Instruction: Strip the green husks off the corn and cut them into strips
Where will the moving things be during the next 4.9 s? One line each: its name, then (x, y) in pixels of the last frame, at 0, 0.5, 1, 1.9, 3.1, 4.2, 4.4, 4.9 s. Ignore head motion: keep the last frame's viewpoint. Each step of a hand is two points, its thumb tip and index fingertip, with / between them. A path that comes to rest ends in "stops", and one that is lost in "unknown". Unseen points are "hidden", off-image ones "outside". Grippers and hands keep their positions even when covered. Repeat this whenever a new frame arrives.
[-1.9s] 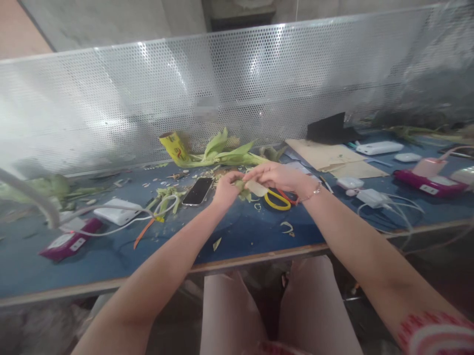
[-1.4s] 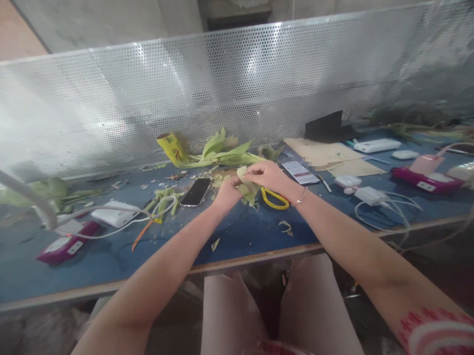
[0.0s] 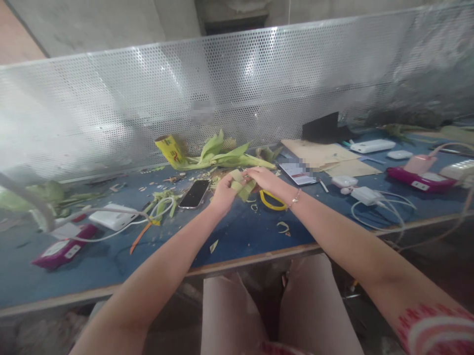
left hand: (250, 182)/(247, 175) (248, 179)/(245, 174) (246, 179)/(239, 168) (248, 179)/(241, 170) (244, 179)/(242, 180) (245, 181)/(246, 177) (240, 183)/(244, 178) (235, 173)/(242, 174)
right hand: (243, 172)/(241, 177) (242, 174)/(241, 172) (246, 169)/(245, 162) (245, 168)/(245, 169) (240, 183)/(228, 173) (247, 176)/(243, 176) (247, 175)/(243, 175) (246, 173)/(235, 170)

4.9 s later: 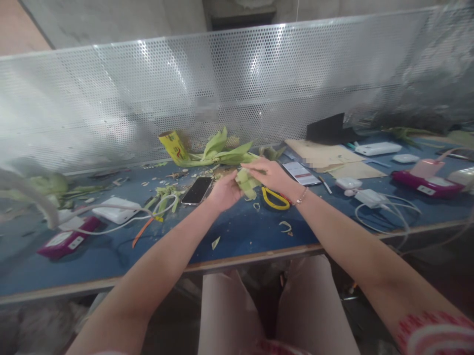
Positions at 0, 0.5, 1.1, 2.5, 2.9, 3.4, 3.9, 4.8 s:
left hand: (238, 171)/(246, 172) (240, 170)/(245, 171) (241, 172)/(235, 176) unknown
right hand: (249, 171)/(239, 167) (248, 179)/(238, 170) (244, 176)/(239, 171) (254, 161)/(253, 165) (255, 160)/(254, 166) (254, 162)/(253, 167) (257, 161)/(253, 165) (259, 159)/(256, 164)

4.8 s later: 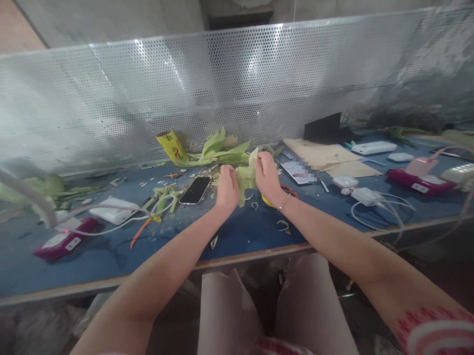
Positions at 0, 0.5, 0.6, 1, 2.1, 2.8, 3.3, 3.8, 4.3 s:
left hand: (237, 172)/(234, 174) (234, 175)/(235, 175) (233, 174)/(233, 175) (235, 176)/(236, 176) (238, 177)/(237, 177) (235, 175)/(234, 176) (234, 174)/(232, 176) (246, 180)/(241, 182) (240, 188)/(246, 175)
right hand: (257, 158)/(254, 163) (266, 151)/(262, 158) (266, 151)/(262, 158) (258, 157)/(256, 161) (254, 158)/(258, 165) (258, 156)/(259, 164) stops

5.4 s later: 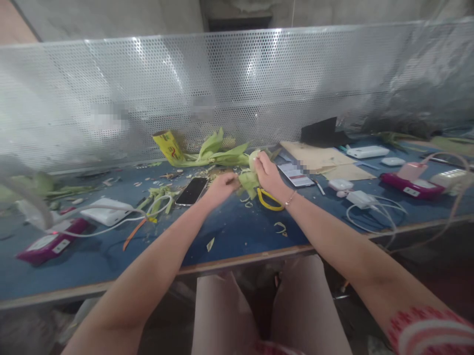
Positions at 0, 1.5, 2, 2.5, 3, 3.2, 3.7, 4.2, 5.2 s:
knotted green corn husk strips: (250, 179) (248, 179) (246, 179) (246, 179) (244, 181) (243, 183) (240, 178) stops
left hand: (240, 183)/(240, 188) (242, 186)/(245, 186) (247, 194)/(246, 185) (245, 198)/(245, 183) (251, 191)/(245, 186) (247, 194)/(243, 188) (241, 188)/(242, 175) (240, 190)/(241, 178) (243, 189)/(240, 181)
right hand: (255, 160)/(257, 165) (247, 160)/(250, 168) (250, 158)/(253, 168) (252, 157)/(254, 167) (249, 160)/(254, 169) (250, 161)/(253, 169) (250, 180)/(246, 161) (247, 185)/(248, 176) (247, 180)/(245, 183)

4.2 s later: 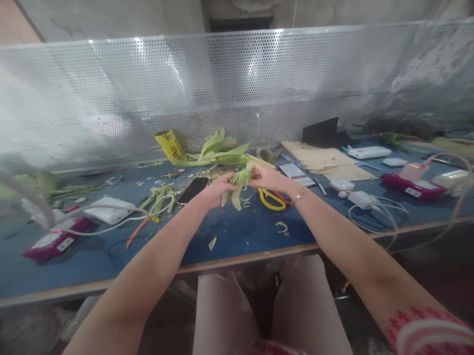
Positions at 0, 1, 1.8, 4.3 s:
left hand: (242, 189)/(243, 178) (245, 189)/(242, 181) (245, 194)/(246, 182) (248, 192)/(243, 193)
right hand: (249, 184)/(250, 176) (249, 180)/(247, 182) (252, 176)/(251, 180) (245, 172)/(245, 170)

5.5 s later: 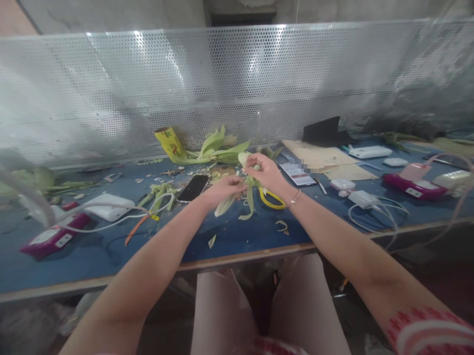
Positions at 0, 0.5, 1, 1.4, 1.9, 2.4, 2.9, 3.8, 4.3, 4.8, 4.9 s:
knotted green corn husk strips: (245, 184) (238, 184) (238, 183) (240, 173) (237, 171) (237, 170) (237, 174) (235, 176) (236, 177) (240, 181) (241, 180)
left hand: (252, 186)/(245, 190) (240, 171)/(241, 178) (237, 171)/(239, 179) (241, 180)/(246, 178) (240, 193)/(255, 178) (242, 192)/(251, 185) (241, 172)/(240, 173) (241, 170)/(238, 172) (239, 170)/(234, 173) (246, 173)/(244, 177) (245, 171)/(244, 177)
right hand: (244, 168)/(245, 163) (246, 176)/(241, 173) (248, 170)/(246, 171) (242, 178)/(246, 178) (246, 179)/(238, 170) (248, 173)/(239, 161) (246, 177)/(244, 169) (241, 180)/(243, 184) (241, 172)/(246, 182) (241, 169)/(245, 175) (243, 165)/(248, 172)

